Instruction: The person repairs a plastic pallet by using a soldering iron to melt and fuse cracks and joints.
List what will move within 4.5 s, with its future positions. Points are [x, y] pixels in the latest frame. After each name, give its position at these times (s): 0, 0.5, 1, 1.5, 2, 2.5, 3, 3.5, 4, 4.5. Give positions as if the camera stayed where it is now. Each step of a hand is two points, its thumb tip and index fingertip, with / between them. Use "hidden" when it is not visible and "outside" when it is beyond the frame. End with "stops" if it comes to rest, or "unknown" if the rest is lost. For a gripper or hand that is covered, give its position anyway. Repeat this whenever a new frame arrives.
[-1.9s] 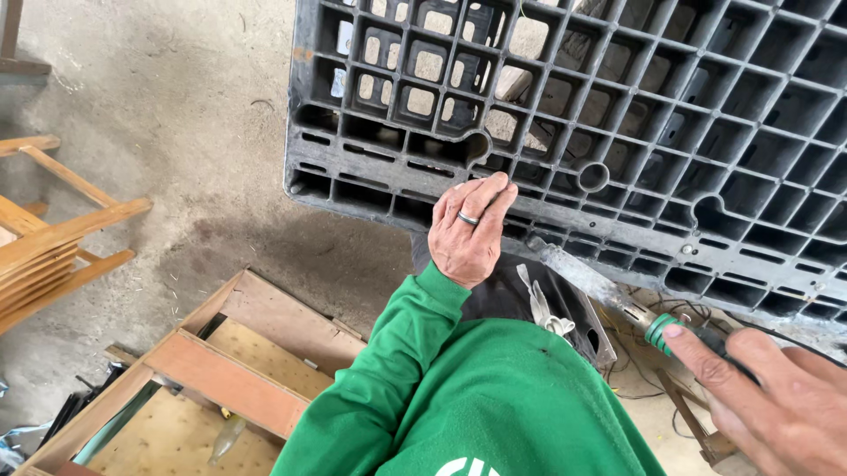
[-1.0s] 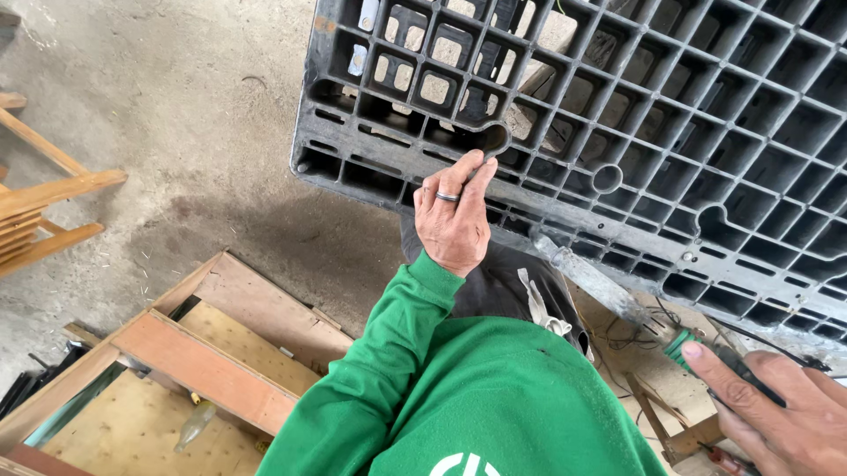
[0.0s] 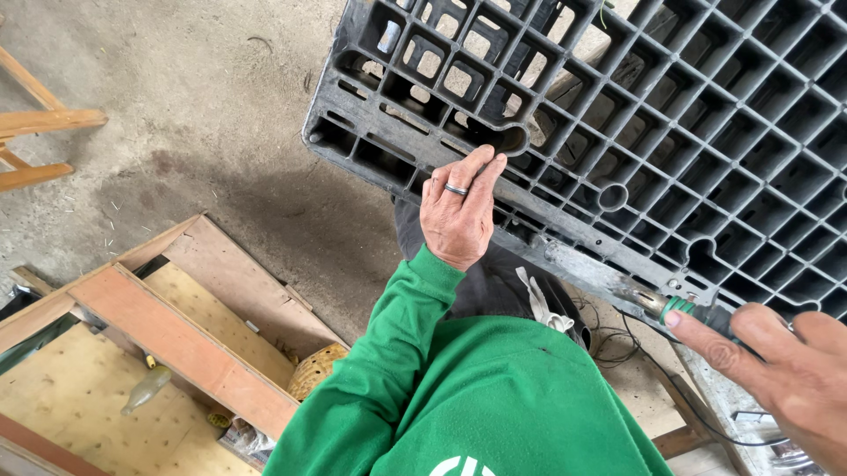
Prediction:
soldering iron with green and black handle: [644, 297] [645, 304] [620, 335] [553, 353] [554, 368] [604, 374] [633, 338] [640, 332] [656, 369] [656, 338]
left hand: [491, 179]/[502, 154] [486, 181]/[501, 153] [487, 178]/[499, 153] [501, 193]/[517, 167] [500, 191]/[515, 170] [500, 185]/[513, 165] [505, 181]/[512, 161] stops
right hand: [769, 354]/[681, 321] [781, 365]/[676, 319] [671, 427]/[660, 357] [560, 436]/[579, 378] [551, 453]/[579, 396] [636, 458]/[634, 402] [695, 432]/[672, 362] [737, 424]/[700, 379] [699, 451]/[688, 416] [728, 422]/[688, 367]

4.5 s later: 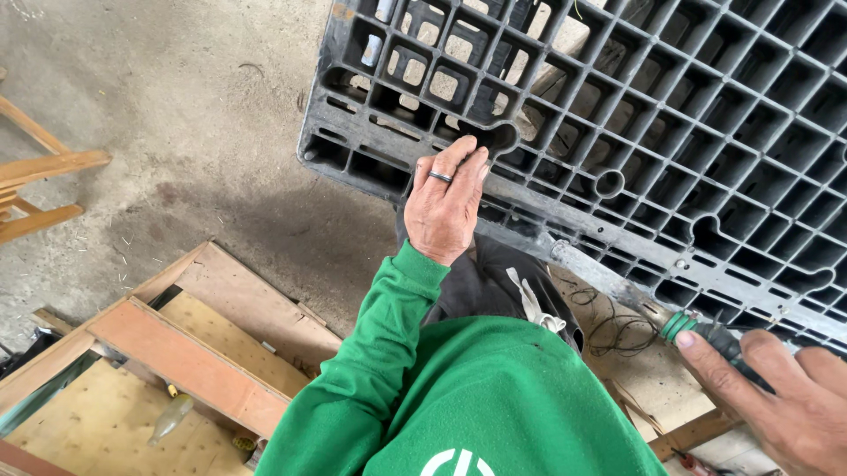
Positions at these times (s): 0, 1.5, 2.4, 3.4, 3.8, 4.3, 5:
soldering iron with green and black handle: [654, 312] [541, 324] [528, 316] [554, 322] [520, 348] [510, 340] [474, 339]
left hand: [482, 169]/[484, 148] [444, 148]/[455, 120] [449, 149]/[462, 121] [460, 157]/[479, 124] [459, 153]/[478, 123] [478, 143]/[482, 126] [531, 168]/[549, 152]
right hand: [736, 390]/[689, 338] [556, 408]/[566, 343] [533, 404]/[548, 356] [561, 411]/[565, 379] [519, 419]/[545, 376] [525, 395]/[513, 366] [476, 393]/[471, 364]

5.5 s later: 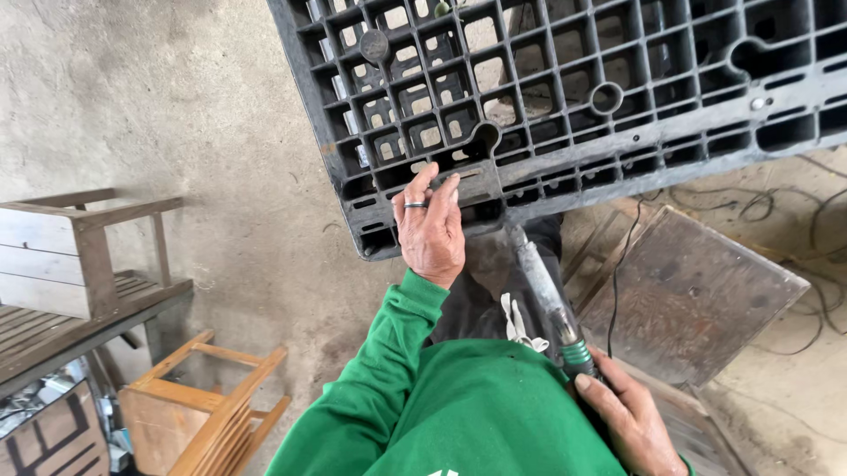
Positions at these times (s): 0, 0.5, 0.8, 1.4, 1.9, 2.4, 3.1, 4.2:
soldering iron with green and black handle: [566, 331] [565, 342] [565, 339] [565, 340] [567, 353] [554, 376] [480, 370] [465, 375]
left hand: [453, 195]/[456, 177] [484, 219]/[482, 179] [481, 214]/[479, 179] [482, 214]/[480, 178] [483, 216]/[482, 183] [485, 227]/[488, 190] [488, 259]/[507, 216] [481, 252]/[499, 208]
right hand: [585, 383]/[573, 354] [587, 394]/[577, 364] [584, 391]/[572, 362] [586, 391]/[573, 363] [570, 410]/[576, 377] [551, 437]/[574, 396] [473, 423]/[461, 388] [480, 424]/[440, 391]

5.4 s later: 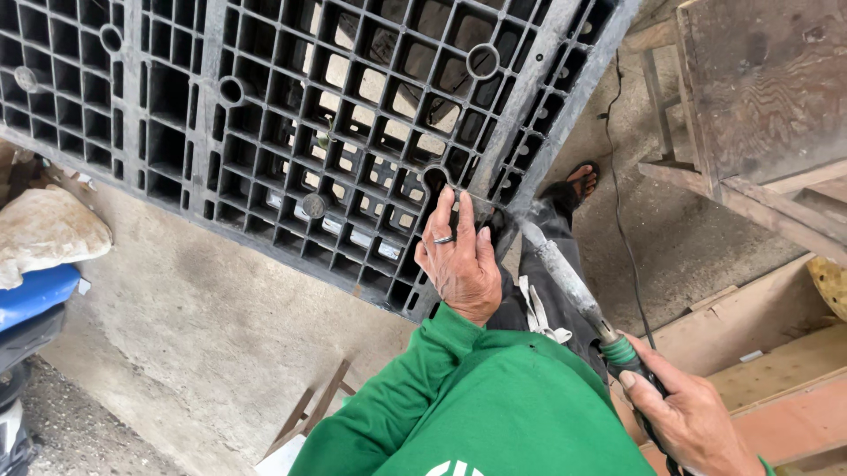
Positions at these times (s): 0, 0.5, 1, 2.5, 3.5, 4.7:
soldering iron with green and black handle: [603, 329] [617, 329] [609, 297] [638, 270] [608, 230] [607, 258]
left hand: [487, 231]/[463, 194] [483, 227]/[456, 193] [477, 225]/[452, 191] [479, 212]/[465, 181] [474, 212]/[463, 179] [471, 211]/[457, 178]
right hand: [630, 379]/[626, 340] [647, 381]/[646, 328] [675, 385]/[641, 306] [771, 359]/[663, 296] [744, 294]/[646, 232] [723, 347]/[636, 269]

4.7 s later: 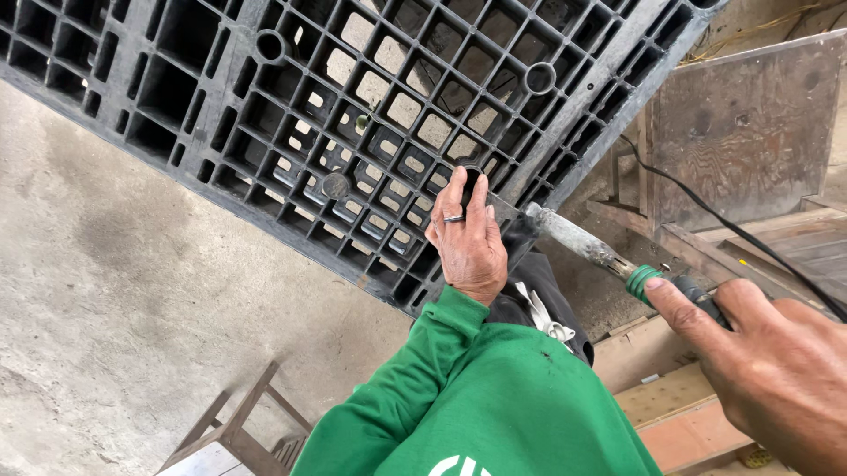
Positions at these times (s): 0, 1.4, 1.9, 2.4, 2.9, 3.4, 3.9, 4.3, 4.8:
soldering iron with green and black handle: [621, 267] [594, 326] [602, 321] [602, 326] [624, 312] [638, 291] [662, 303] [599, 321] [603, 317]
left hand: [491, 212]/[484, 178] [481, 212]/[474, 181] [479, 211]/[473, 184] [482, 210]/[476, 182] [509, 215]/[497, 187] [509, 215]/[494, 188] [510, 215]/[495, 187] [504, 216]/[494, 190] [499, 218]/[487, 192]
right hand: [723, 350]/[649, 278] [636, 392]/[617, 354] [647, 368]/[611, 360] [647, 380]/[612, 366] [656, 397]/[661, 336] [690, 388]/[678, 321] [700, 389]/[712, 328] [644, 382]/[616, 348] [646, 369]/[607, 346]

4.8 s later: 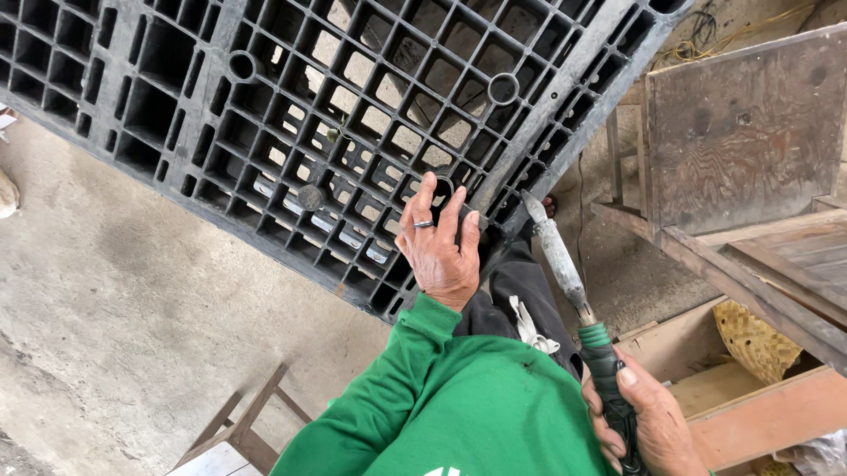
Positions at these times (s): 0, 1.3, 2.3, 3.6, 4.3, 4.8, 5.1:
soldering iron with green and black handle: [585, 315] [623, 297] [605, 300] [611, 245] outside [756, 21] [672, 7]
left hand: [476, 218]/[463, 192] [479, 217]/[465, 192] [498, 210]/[486, 180] [540, 283]/[538, 269] [523, 231]/[510, 190] [561, 138]/[548, 57] [565, 137]/[549, 51]
right hand: [626, 367]/[591, 344] [664, 379]/[660, 330] [649, 355]/[610, 325] [594, 308]/[590, 280] outside unknown

